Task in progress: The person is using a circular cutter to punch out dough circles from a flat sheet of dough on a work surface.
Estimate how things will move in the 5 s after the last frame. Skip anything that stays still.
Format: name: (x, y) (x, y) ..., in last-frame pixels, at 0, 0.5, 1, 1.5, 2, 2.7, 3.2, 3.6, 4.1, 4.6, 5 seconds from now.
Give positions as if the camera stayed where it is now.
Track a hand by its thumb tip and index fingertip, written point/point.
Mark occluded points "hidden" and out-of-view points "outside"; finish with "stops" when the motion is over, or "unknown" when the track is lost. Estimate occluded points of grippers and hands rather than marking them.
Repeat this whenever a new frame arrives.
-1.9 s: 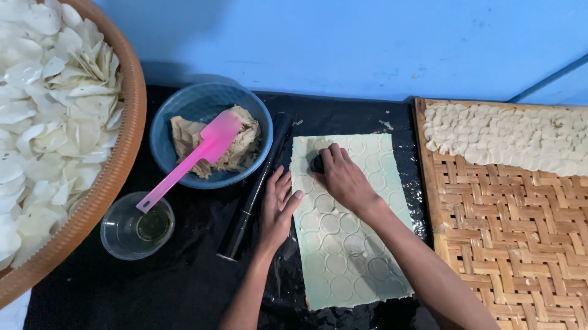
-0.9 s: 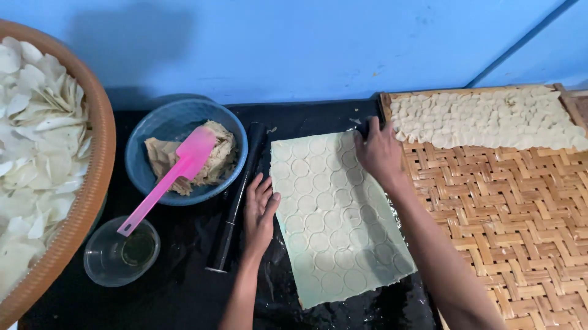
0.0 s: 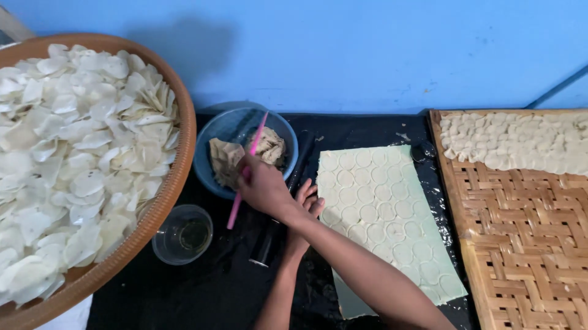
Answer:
pink plastic spatula: (250, 160) (378, 199) (375, 209) (376, 210) (375, 208) (374, 213) (369, 207) (367, 209) (380, 216) (378, 212) (469, 200)
dough circle: (345, 178) (345, 178) hidden hidden hidden (336, 189) (332, 187) (325, 188) (340, 194) (336, 189) (433, 167)
left hand: (322, 202)/(309, 182) (322, 203)/(321, 184) (322, 202)/(319, 184) (324, 204)/(320, 184) (325, 203)/(321, 183) (325, 205)/(321, 184) (324, 204)/(321, 184) (323, 205)/(321, 185) (319, 199)/(316, 182) (320, 193)/(321, 190) (322, 197)/(318, 193)
right hand: (241, 178)/(245, 172) (383, 216)/(385, 196) (381, 221)/(387, 202) (383, 218)/(391, 201) (381, 218)/(387, 200) (382, 222)/(387, 206) (376, 217)/(382, 204) (372, 217)/(375, 212) (388, 224)/(384, 222) (385, 220)/(381, 218) (469, 212)/(474, 209)

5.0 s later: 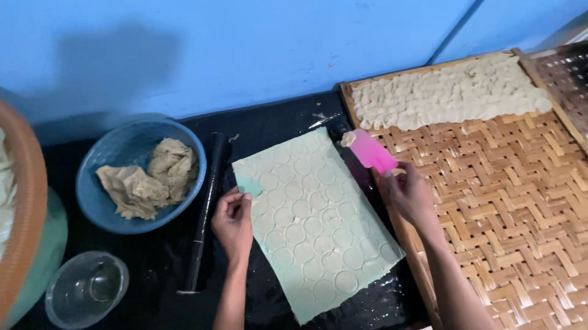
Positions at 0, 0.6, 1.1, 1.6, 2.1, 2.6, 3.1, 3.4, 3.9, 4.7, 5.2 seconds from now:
pink plastic spatula: (383, 163) (405, 148) (398, 161) (378, 208) (372, 215) (370, 217) (369, 216) (369, 217) stops
dough circle: (348, 139) (369, 126) (356, 132) stops
thin strip of scrap dough: (252, 203) (252, 203) (249, 205) (245, 213) (240, 221) (252, 229) (257, 246) (261, 250) (269, 265) (280, 282) (280, 295)
left hand: (247, 197)/(243, 195) (244, 197)/(243, 192) (238, 198)/(238, 191) (239, 216)/(237, 215) (232, 219)/(230, 219) (246, 231)/(244, 226) (251, 247)/(250, 245) (255, 249)/(250, 246) (263, 264)/(257, 256) (268, 279)/(268, 275) (273, 291)/(271, 279)
right hand: (384, 174)/(389, 170) (404, 155)/(417, 148) (401, 175)/(415, 162) (384, 223)/(394, 211) (379, 231)/(387, 218) (377, 233)/(385, 219) (375, 232)/(385, 220) (374, 232)/(384, 220) stops

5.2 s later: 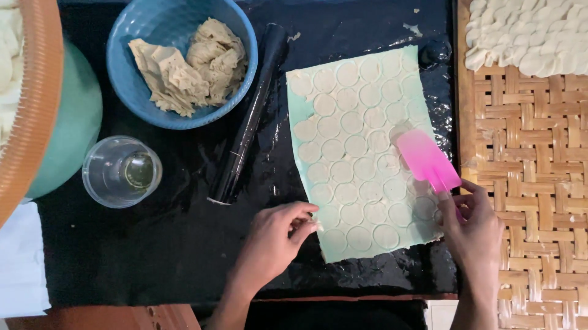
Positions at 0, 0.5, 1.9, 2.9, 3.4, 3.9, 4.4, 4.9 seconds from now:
pink plastic spatula: (442, 177) (437, 175) (433, 165) (381, 149) (381, 145) (379, 139) (380, 147) (373, 144)
left hand: (317, 224)/(316, 210) (314, 234)/(309, 230) (187, 60)/(182, 25) (295, 110)/(317, 93) (294, 111)/(317, 95) (296, 112)/(318, 94) (299, 115)/(318, 96) (299, 116)/(318, 96)
right hand: (442, 195)/(460, 185) (437, 190)/(455, 181) (436, 187)/(452, 174) (382, 172)/(387, 159) (384, 166)/(390, 154) (384, 158)/(387, 148) (384, 166)/(388, 162) (378, 161)/(382, 162)

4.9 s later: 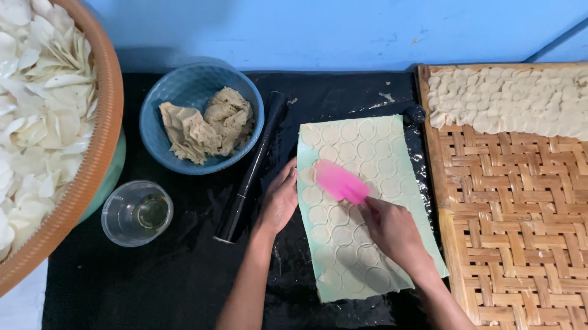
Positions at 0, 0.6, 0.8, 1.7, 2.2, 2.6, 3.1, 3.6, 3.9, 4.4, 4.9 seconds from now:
pink plastic spatula: (356, 192) (351, 195) (349, 195) (476, 162) (488, 164) (409, 176) (363, 166) (354, 164) (351, 163) (359, 164) (409, 174)
dough circle: (314, 172) (309, 176) (306, 175) (444, 124) (449, 126) (440, 125) stops
dough circle: (328, 153) (328, 153) (328, 153) (328, 153) (328, 153) (328, 153) (328, 153) (330, 137) (322, 136) (326, 136) (384, 144)
left hand: (293, 170)/(308, 154) (292, 168)/(309, 154) (290, 168)/(309, 154) (304, 178)/(310, 157) (308, 179)/(314, 158) (295, 172)/(311, 159) (294, 171)/(312, 159) (296, 172)/(312, 159) (295, 171)/(313, 160) (295, 171)/(313, 158) (300, 172)/(316, 159)
right hand: (362, 206)/(365, 208) (360, 207)/(361, 207) (361, 206)/(361, 218) (477, 173)/(477, 174) (481, 177)/(488, 182) (419, 194)/(424, 190) (364, 183)/(369, 175) (355, 178)/(360, 173) (354, 179)/(359, 173) (367, 182)/(361, 178) (420, 186)/(402, 193)

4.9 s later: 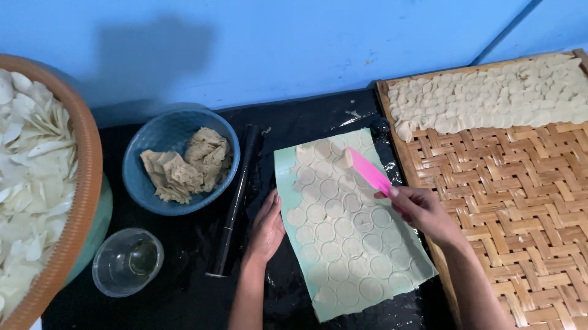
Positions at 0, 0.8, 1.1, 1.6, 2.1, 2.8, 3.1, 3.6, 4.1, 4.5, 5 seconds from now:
pink plastic spatula: (379, 183) (455, 156) (458, 157) (375, 182) (353, 174) (344, 177) (339, 178) (336, 192) (357, 187) (448, 156) (465, 153)
dough circle: (346, 159) (419, 126) (412, 127) (412, 127) (412, 127) (412, 127) (412, 127) (412, 127) (412, 127) hidden hidden
dough circle: (322, 170) (322, 170) (322, 170) (322, 170) (315, 164) (304, 155) (296, 165) (292, 189) (314, 172) (411, 126) (418, 126)
left hand: (276, 197)/(291, 182) (278, 195)/(292, 181) (279, 196)/(293, 182) (276, 195)/(290, 180) (276, 195)/(290, 180) (275, 197)/(289, 182) (280, 200)/(267, 173) (275, 196)/(288, 192) (280, 194)/(290, 197) (288, 194)/(297, 192) (292, 195)/(297, 195)
right hand: (391, 193)/(377, 202) (454, 166)/(459, 167) (458, 169)/(463, 174) (385, 199)/(389, 189) (357, 191)/(362, 181) (350, 192)/(353, 185) (351, 192)/(348, 187) (348, 205)/(347, 205) (369, 202)/(363, 199) (446, 172)/(455, 169) (463, 166)/(469, 165)

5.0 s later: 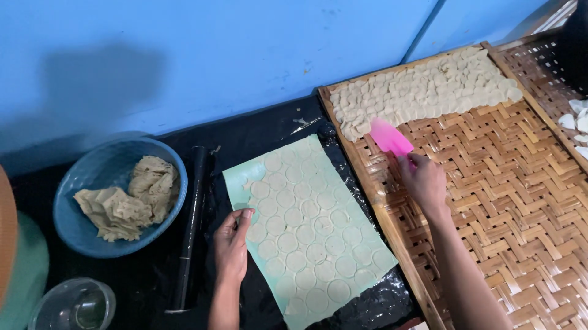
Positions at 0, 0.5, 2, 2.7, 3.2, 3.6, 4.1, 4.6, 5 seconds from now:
pink plastic spatula: (401, 148) (359, 166) (302, 197) (298, 196) (376, 163) (402, 147) (409, 150) (326, 177) (314, 174)
dough circle: (285, 199) (285, 199) (262, 187) (255, 187) (343, 138) (367, 122) (363, 126) stops
left hand: (247, 214)/(253, 212) (235, 213)/(235, 197) (244, 214)/(247, 213) (241, 213)/(245, 202) (239, 214)/(241, 199) (240, 213)/(241, 197) (240, 213)/(239, 196) (234, 214)/(225, 196) (232, 215)/(227, 196)
right hand: (401, 159)/(406, 157) (369, 183)/(373, 174) (311, 211)/(313, 201) (313, 212)/(309, 205) (379, 179)/(381, 174) (406, 161)/(412, 158) (408, 163)/(415, 160) (334, 195)/(338, 184) (319, 190)/(323, 179)

